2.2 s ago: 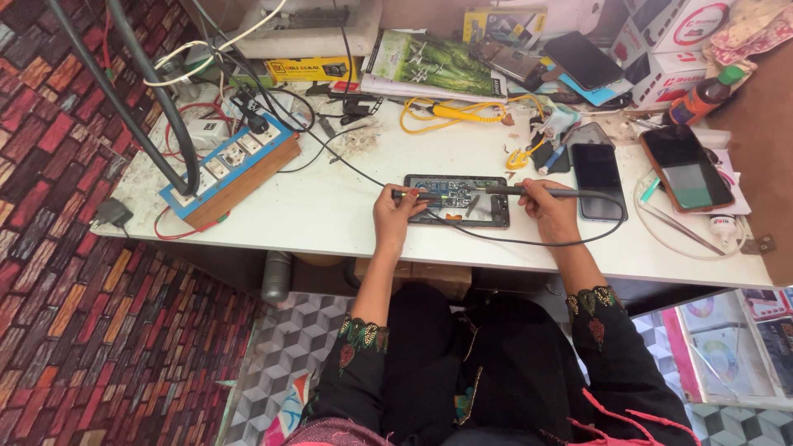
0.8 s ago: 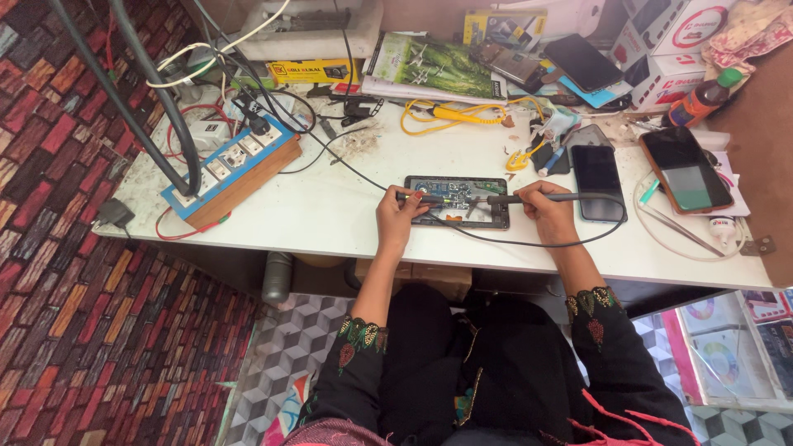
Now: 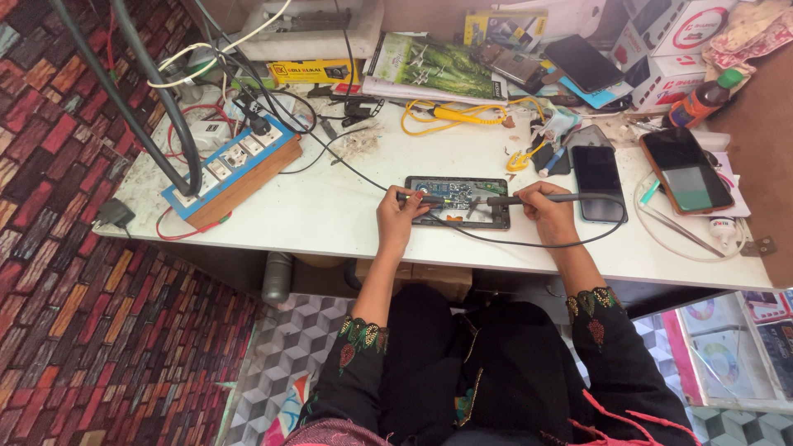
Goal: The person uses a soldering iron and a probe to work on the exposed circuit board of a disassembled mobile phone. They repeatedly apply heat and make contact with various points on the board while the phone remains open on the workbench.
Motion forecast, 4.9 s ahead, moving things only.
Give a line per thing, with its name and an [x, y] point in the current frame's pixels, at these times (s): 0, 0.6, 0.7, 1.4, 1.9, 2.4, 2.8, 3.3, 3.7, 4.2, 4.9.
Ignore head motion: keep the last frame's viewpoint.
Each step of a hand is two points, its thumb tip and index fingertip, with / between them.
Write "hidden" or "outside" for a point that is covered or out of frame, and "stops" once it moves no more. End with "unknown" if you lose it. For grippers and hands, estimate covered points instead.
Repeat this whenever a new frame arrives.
grey corded soldering iron: [523, 199] [528, 191] [526, 187] [522, 181] [522, 181] [524, 181] [526, 180] [527, 179] [526, 181] [522, 192] [524, 192]
black and green probe tool: [428, 199] [418, 194] [420, 188] [446, 186] [446, 186] [443, 190] [448, 190] [445, 186] [441, 187] [415, 168] [435, 136]
left hand: [420, 191]/[417, 196] [414, 194]/[414, 192] [416, 193]/[417, 184] [443, 197]/[448, 185] [442, 200]/[448, 187] [440, 198]/[442, 185] [446, 202]/[448, 187] [442, 199]/[445, 186] [439, 196]/[439, 182] [411, 172]/[404, 168] [439, 134]/[432, 114]
right hand: [525, 194]/[520, 197] [534, 184]/[533, 187] [534, 181]/[533, 183] [533, 183]/[522, 173] [534, 184]/[522, 175] [542, 179]/[525, 177] [553, 175]/[530, 181] [556, 175]/[530, 181] [551, 175]/[527, 179] [522, 194]/[519, 187] [523, 193]/[520, 188]

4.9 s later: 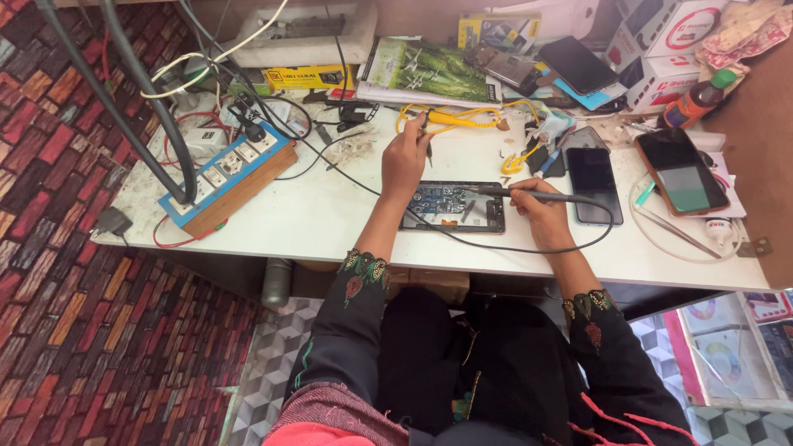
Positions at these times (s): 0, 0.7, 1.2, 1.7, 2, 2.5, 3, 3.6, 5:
black and green probe tool: [426, 139] [418, 148] [395, 184] [414, 193] stops
left hand: [430, 136]/[422, 117] [421, 143]/[410, 126] [389, 181]/[372, 172] [408, 188]/[393, 178] stops

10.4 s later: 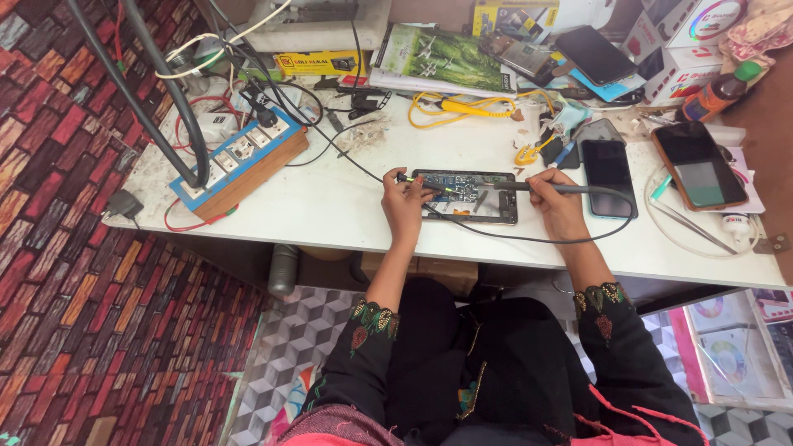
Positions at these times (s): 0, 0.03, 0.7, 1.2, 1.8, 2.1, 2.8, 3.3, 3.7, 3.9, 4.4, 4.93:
right hand: [534, 181]/[534, 183] [533, 181]/[533, 182] [536, 182]/[529, 176] [526, 198]/[515, 192] [525, 196]/[515, 191] [525, 196]/[515, 191] [523, 196]/[514, 192] [524, 196]/[515, 192] [526, 196]/[515, 192] [526, 194]/[517, 191] stops

